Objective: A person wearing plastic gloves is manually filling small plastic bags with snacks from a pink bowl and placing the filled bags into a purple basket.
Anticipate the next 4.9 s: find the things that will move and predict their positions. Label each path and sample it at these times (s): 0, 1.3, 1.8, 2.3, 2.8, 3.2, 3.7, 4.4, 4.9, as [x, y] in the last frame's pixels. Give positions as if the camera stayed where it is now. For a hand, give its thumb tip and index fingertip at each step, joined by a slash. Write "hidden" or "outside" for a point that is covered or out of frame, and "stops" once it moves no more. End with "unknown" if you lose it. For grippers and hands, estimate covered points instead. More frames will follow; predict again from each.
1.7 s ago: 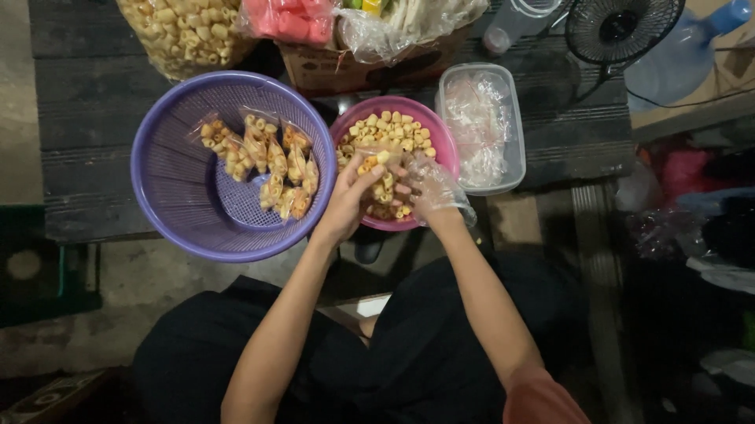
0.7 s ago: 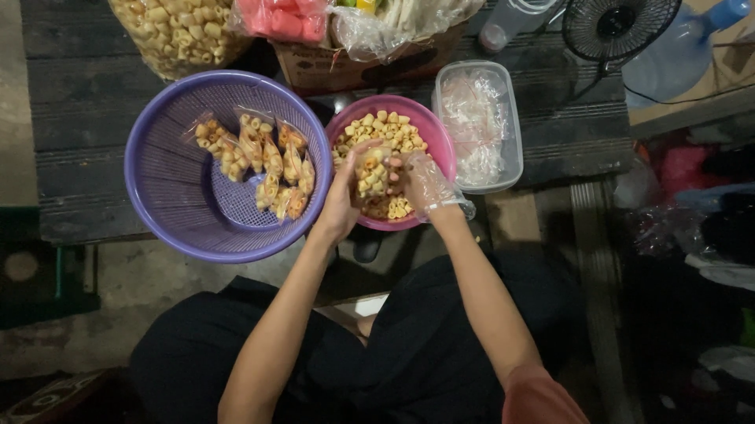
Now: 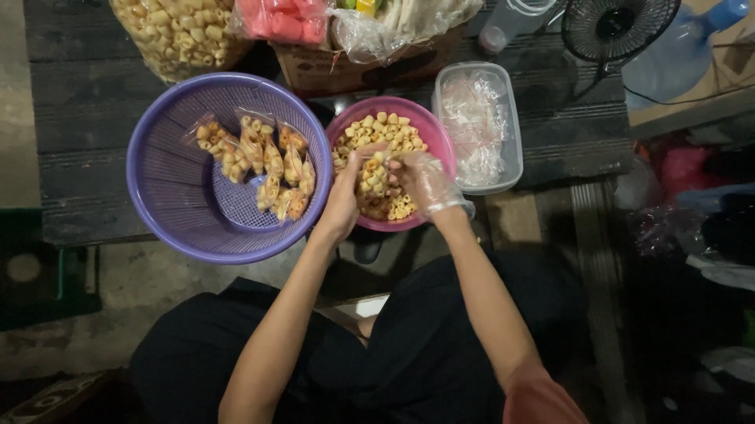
small clear plastic snack bag: [374, 174] [389, 170] [385, 172] [365, 168] [232, 168] [247, 160] [249, 165] [252, 172] [252, 172]
left hand: [351, 150]/[382, 144] [396, 181]/[388, 151] [401, 188]/[390, 158] [386, 171]/[376, 148] [240, 175]/[229, 184] [254, 180]/[248, 185] [262, 154]/[237, 153] [401, 201]/[398, 191] [400, 222]/[377, 171]
right hand: [398, 176]/[394, 167] [413, 151]/[413, 151] [394, 171]/[402, 172] [458, 137]/[447, 134] [421, 206]/[432, 184] [420, 231]/[425, 205] [433, 202]/[435, 184] [510, 138]/[510, 133] [392, 204]/[391, 194]

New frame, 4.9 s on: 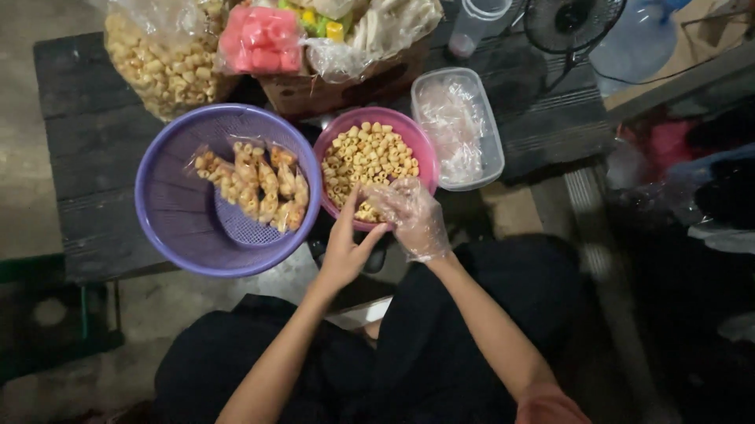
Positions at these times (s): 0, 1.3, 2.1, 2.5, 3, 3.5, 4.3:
small clear plastic snack bag: [377, 198] [378, 204] [382, 201] [381, 200] [379, 203] [371, 207] [364, 206]
left hand: [385, 226]/[358, 182] [366, 210]/[369, 198] [373, 217]/[368, 206] [366, 208]/[369, 210] [360, 204]/[361, 200] [353, 207]/[353, 192] [342, 191]/[371, 189]
right hand: [377, 211]/[375, 201] [384, 205]/[394, 200] [401, 191]/[401, 189] [405, 190]/[405, 189] [399, 192]/[401, 186] [390, 205]/[394, 196] [395, 183]/[392, 173]

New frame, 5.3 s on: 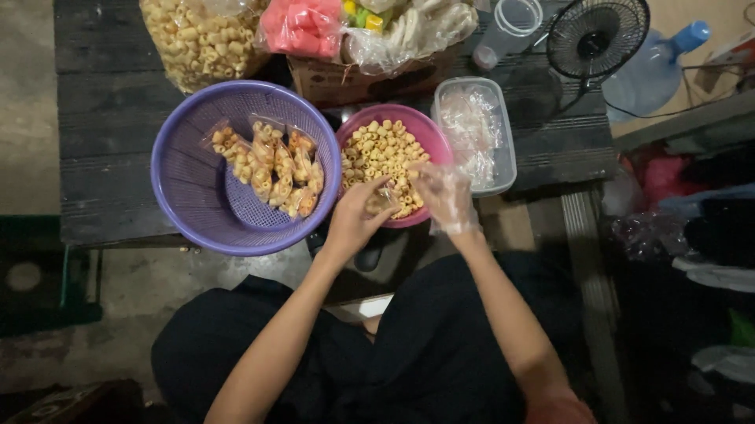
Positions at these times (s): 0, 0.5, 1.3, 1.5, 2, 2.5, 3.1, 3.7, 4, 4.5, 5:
small clear plastic snack bag: [383, 197] [393, 198] [386, 193] [387, 195] [386, 187] [390, 187] [391, 190] [389, 196] [392, 198] [385, 214] [374, 198]
left hand: [398, 213]/[392, 177] [390, 212]/[391, 184] [393, 205]/[387, 172] [392, 208]/[390, 172] [394, 194]/[381, 169] [392, 196]/[383, 181] [395, 194]/[383, 179] [392, 198]/[388, 191] [396, 196]/[392, 201] [388, 196]/[403, 206] [366, 172]/[387, 177]
right hand: [409, 180]/[409, 171] [401, 197]/[393, 190] [397, 190]/[400, 182] [386, 204]/[391, 196] [397, 191]/[406, 188] [398, 192]/[398, 190] [398, 189]/[403, 188] [405, 188]/[407, 194] [402, 187]/[408, 194] [398, 200]/[400, 197] [401, 200]/[396, 193]

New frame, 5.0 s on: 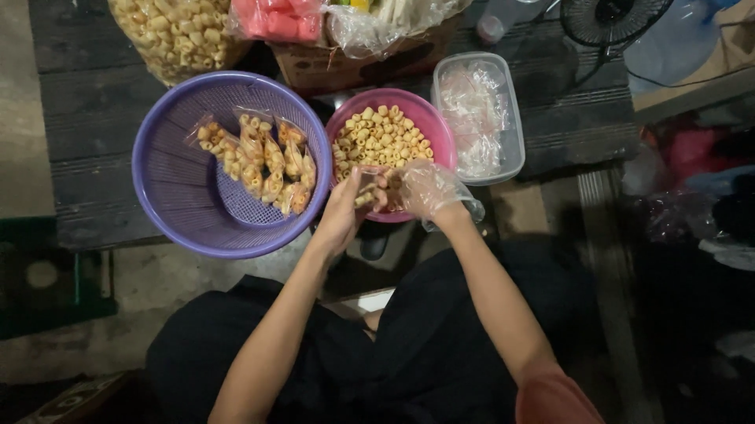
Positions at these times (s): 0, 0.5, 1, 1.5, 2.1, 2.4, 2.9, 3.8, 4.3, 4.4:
left hand: [358, 167]/[382, 171] [357, 170]/[377, 169] [360, 174]/[380, 170] [378, 182]/[385, 167] [373, 180]/[383, 169] [354, 164]/[376, 158] [356, 162]/[377, 161] [400, 201]/[393, 172] stops
right hand: [400, 192]/[396, 184] [390, 191]/[390, 186] [394, 194]/[394, 188] [392, 188]/[390, 180] [394, 190]/[395, 187] [396, 176]/[393, 157] [397, 153]/[391, 136] [401, 183]/[411, 165] [384, 193]/[392, 192] [382, 195]/[392, 192]

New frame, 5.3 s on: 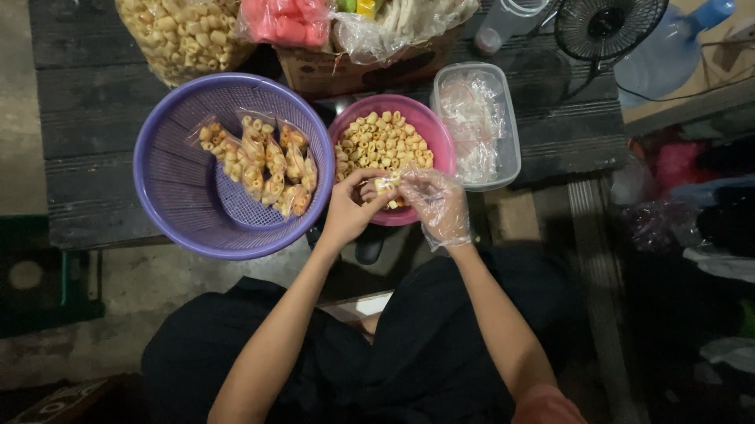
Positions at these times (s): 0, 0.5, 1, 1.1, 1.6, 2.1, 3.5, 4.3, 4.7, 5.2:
small clear plastic snack bag: [386, 186] [391, 186] [390, 193] [391, 193] [393, 194] [378, 203] [375, 189] stops
left hand: [394, 195]/[386, 172] [391, 188]/[387, 177] [391, 189]/[391, 178] [392, 187]/[392, 179] [397, 193]/[397, 178] [373, 169]/[392, 176] [389, 188]/[378, 153] [395, 200]/[391, 170] stops
right hand: [396, 187]/[406, 177] [392, 192]/[403, 181] [390, 201]/[392, 185] [386, 204]/[390, 184] [400, 190]/[404, 190] [408, 179]/[402, 170] [393, 161]/[411, 152] [395, 184]/[392, 174] [393, 186]/[388, 174] [403, 167]/[399, 154]

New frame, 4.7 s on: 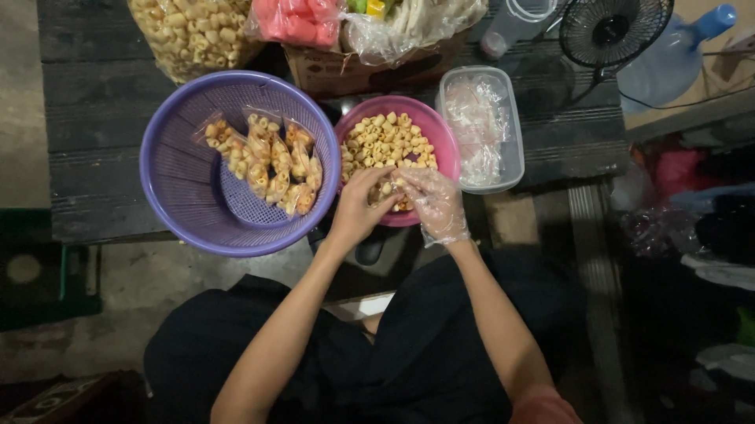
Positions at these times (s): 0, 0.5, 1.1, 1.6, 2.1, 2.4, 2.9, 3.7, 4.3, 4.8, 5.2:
left hand: [399, 200]/[396, 169] [402, 197]/[394, 166] [396, 198]/[396, 163] [393, 190]/[395, 159] [399, 190]/[389, 167] [398, 188]/[394, 170] [403, 194]/[397, 164] [394, 181]/[388, 165] [394, 181]/[390, 169] [398, 185]/[393, 168] [409, 197]/[407, 180]
right hand: [401, 185]/[396, 173] [411, 166]/[407, 153] [395, 185]/[397, 183] [401, 181]/[405, 178] [398, 182]/[403, 174] [394, 185]/[403, 175] [404, 179]/[412, 175] [407, 181]/[409, 176] [404, 183]/[412, 183] [401, 183]/[409, 188] [407, 191]/[410, 189]

